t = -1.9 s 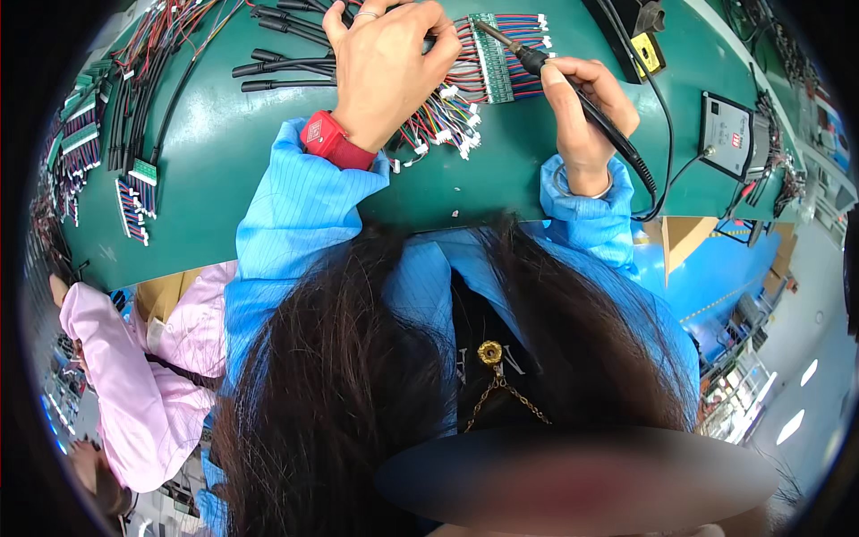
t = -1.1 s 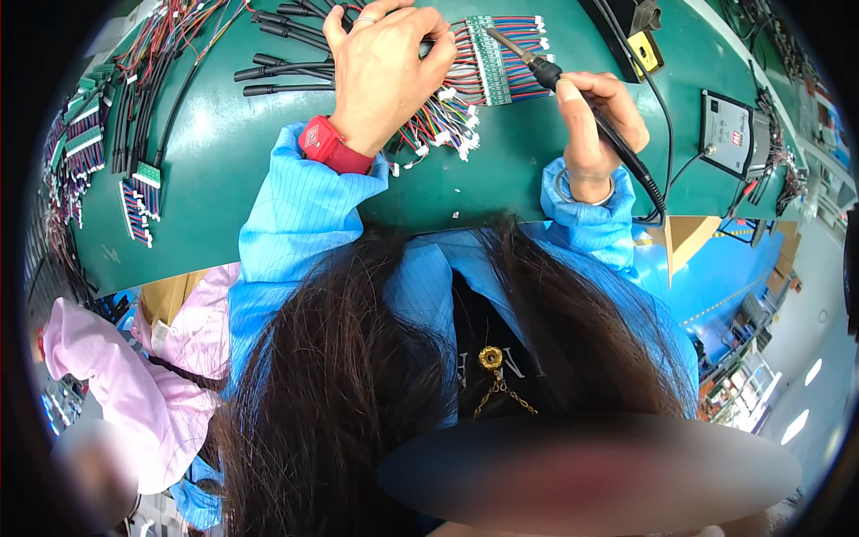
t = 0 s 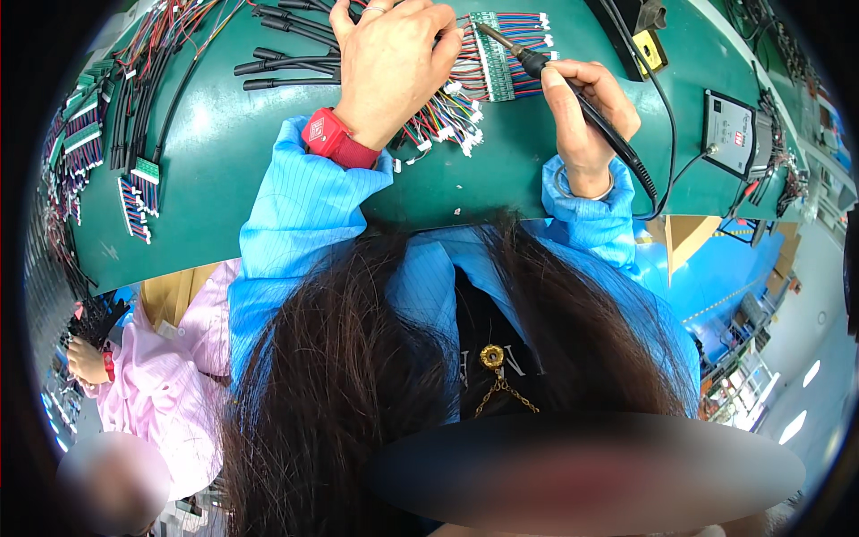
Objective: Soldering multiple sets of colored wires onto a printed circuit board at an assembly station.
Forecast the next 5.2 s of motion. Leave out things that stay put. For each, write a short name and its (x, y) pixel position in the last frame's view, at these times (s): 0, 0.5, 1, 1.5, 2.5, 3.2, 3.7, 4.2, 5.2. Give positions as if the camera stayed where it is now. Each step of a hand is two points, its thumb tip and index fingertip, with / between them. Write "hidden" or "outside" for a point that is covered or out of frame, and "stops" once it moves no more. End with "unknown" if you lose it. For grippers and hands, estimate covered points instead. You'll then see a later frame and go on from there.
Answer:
black soldering iron: (564, 85) (563, 88) (564, 89) (565, 91) (564, 93) (565, 122) (592, 137) (598, 118) (574, 104)
thin silver solder wire: (464, 27) (467, 29) (467, 27) (468, 32) hidden (359, 59) (538, 143) (472, 138) (468, 37)
left hand: (453, 31)/(442, 30) (452, 32)/(443, 30) (454, 31)/(442, 30) (451, 32)/(442, 30) (456, 32)/(450, 26) (506, 122)/(502, 116) (506, 146)/(522, 135) (457, 140)/(461, 129) (454, 37)/(441, 38)
right hand: (545, 72)/(553, 67) (542, 77)/(552, 73) (545, 74)/(554, 71) (548, 77)/(558, 74) (545, 79)/(555, 75) (532, 125)/(552, 93) (569, 139)/(573, 133) (594, 109)/(597, 94) unknown

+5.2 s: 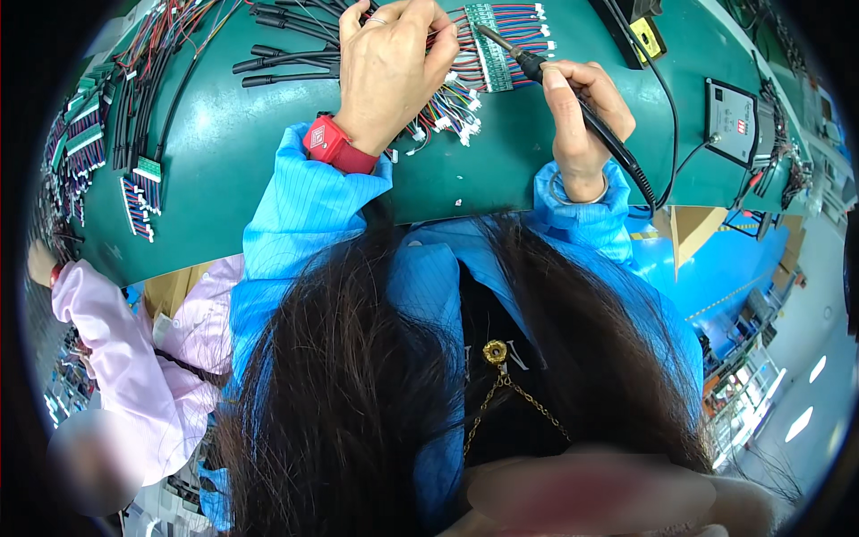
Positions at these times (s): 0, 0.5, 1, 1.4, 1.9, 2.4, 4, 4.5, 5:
thin silver solder wire: (464, 27) (462, 23) (463, 24) (464, 24) (466, 25) (466, 27) hidden hidden (327, 49)

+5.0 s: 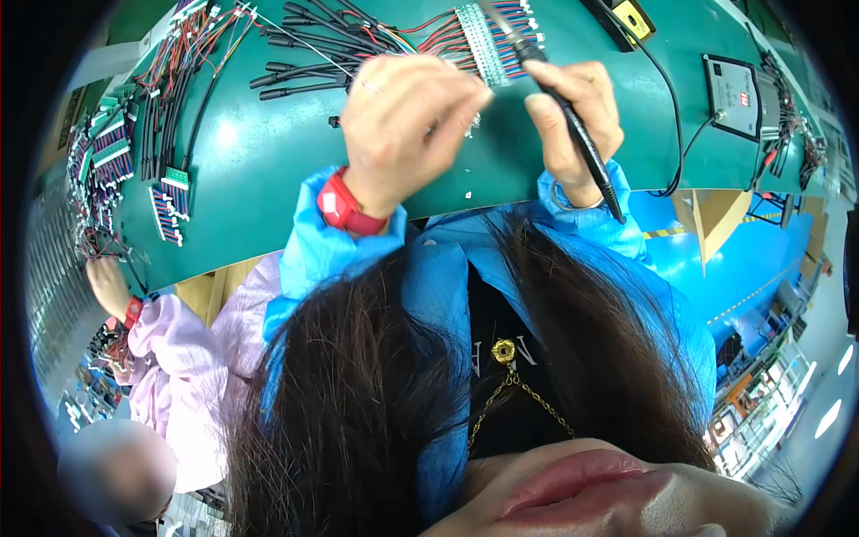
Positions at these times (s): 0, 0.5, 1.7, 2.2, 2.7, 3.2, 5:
black soldering iron: (550, 87) (568, 81) (558, 86) stops
thin silver solder wire: (329, 60) (485, 79) (454, 40) (452, 38) (451, 38) (455, 38) (458, 43)
left hand: (479, 93)/(475, 87) (470, 90)/(464, 85) (435, 45)/(426, 45) (439, 43)/(426, 44) (438, 45)/(426, 44) (446, 47)/(436, 48) (447, 49)/(436, 48)
right hand: (521, 93)/(530, 65) (555, 81)/(557, 76) (547, 67)/(543, 68) stops

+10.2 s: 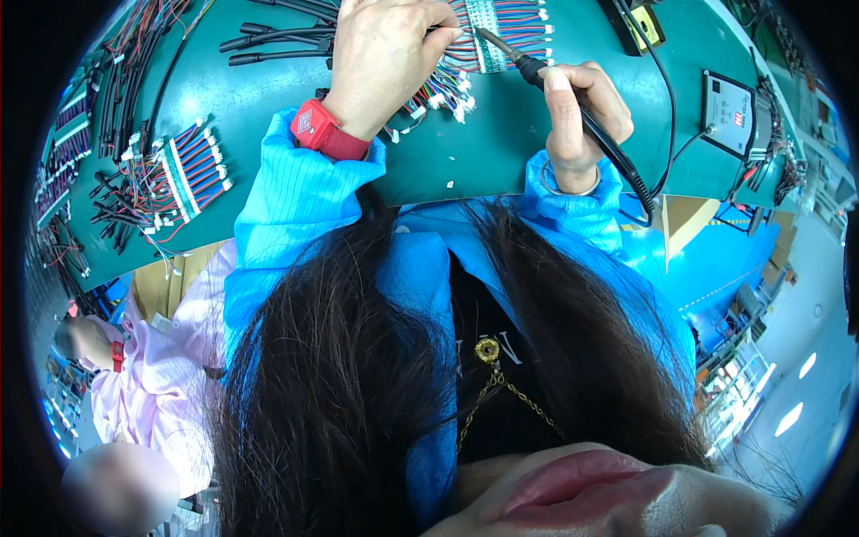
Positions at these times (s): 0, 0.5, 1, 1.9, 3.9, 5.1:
black soldering iron: (562, 95) (570, 96) (563, 105) (601, 96) hidden (567, 95)
thin silver solder wire: (467, 30) (470, 27) (537, 127) (472, 50) (462, 32) (463, 34)
left hand: (452, 30)/(445, 26) (453, 27)/(444, 22) (509, 131)/(521, 123) (451, 58)/(454, 43) (444, 39)/(444, 30) (449, 39)/(441, 35)
right hand: (546, 72)/(550, 77) (561, 74)/(561, 77) (526, 115)/(542, 88) (580, 89)/(599, 84) unknown

